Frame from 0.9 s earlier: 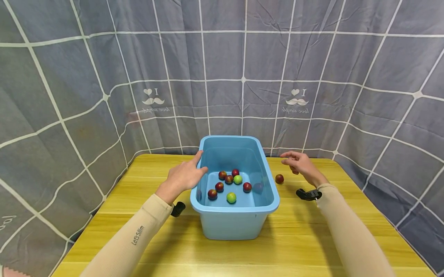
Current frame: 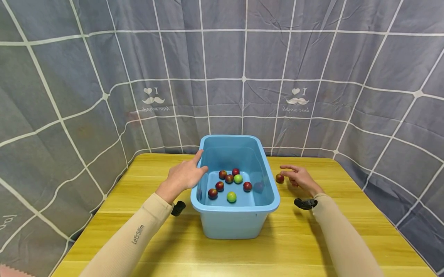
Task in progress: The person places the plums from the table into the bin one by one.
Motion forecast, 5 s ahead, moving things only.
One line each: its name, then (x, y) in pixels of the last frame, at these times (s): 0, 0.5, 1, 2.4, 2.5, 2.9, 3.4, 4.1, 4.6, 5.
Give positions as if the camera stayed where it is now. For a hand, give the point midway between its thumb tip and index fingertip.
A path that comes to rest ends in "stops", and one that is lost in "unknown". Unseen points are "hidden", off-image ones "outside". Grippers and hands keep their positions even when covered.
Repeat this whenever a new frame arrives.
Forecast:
dark red plum: (280, 178) (280, 178) (280, 178) (280, 180) (280, 180) (280, 180) (281, 181) (284, 176) (284, 171) (286, 165)
right hand: (279, 170) (278, 174) (278, 175) (278, 179) (278, 179) (278, 180) (278, 180) (282, 176) (282, 170) (283, 165)

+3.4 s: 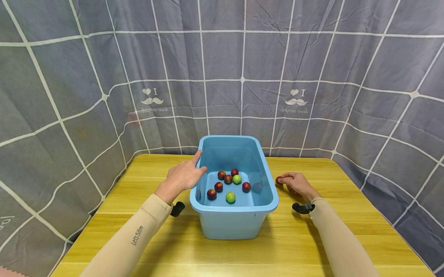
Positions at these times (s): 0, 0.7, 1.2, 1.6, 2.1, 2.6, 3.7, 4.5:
dark red plum: (280, 181) (283, 176) (283, 171) (284, 166) (284, 159) (279, 154) (256, 155) (236, 157)
right hand: (277, 181) (280, 176) (281, 170) (282, 166) (282, 158) (277, 153) (252, 155) (232, 159)

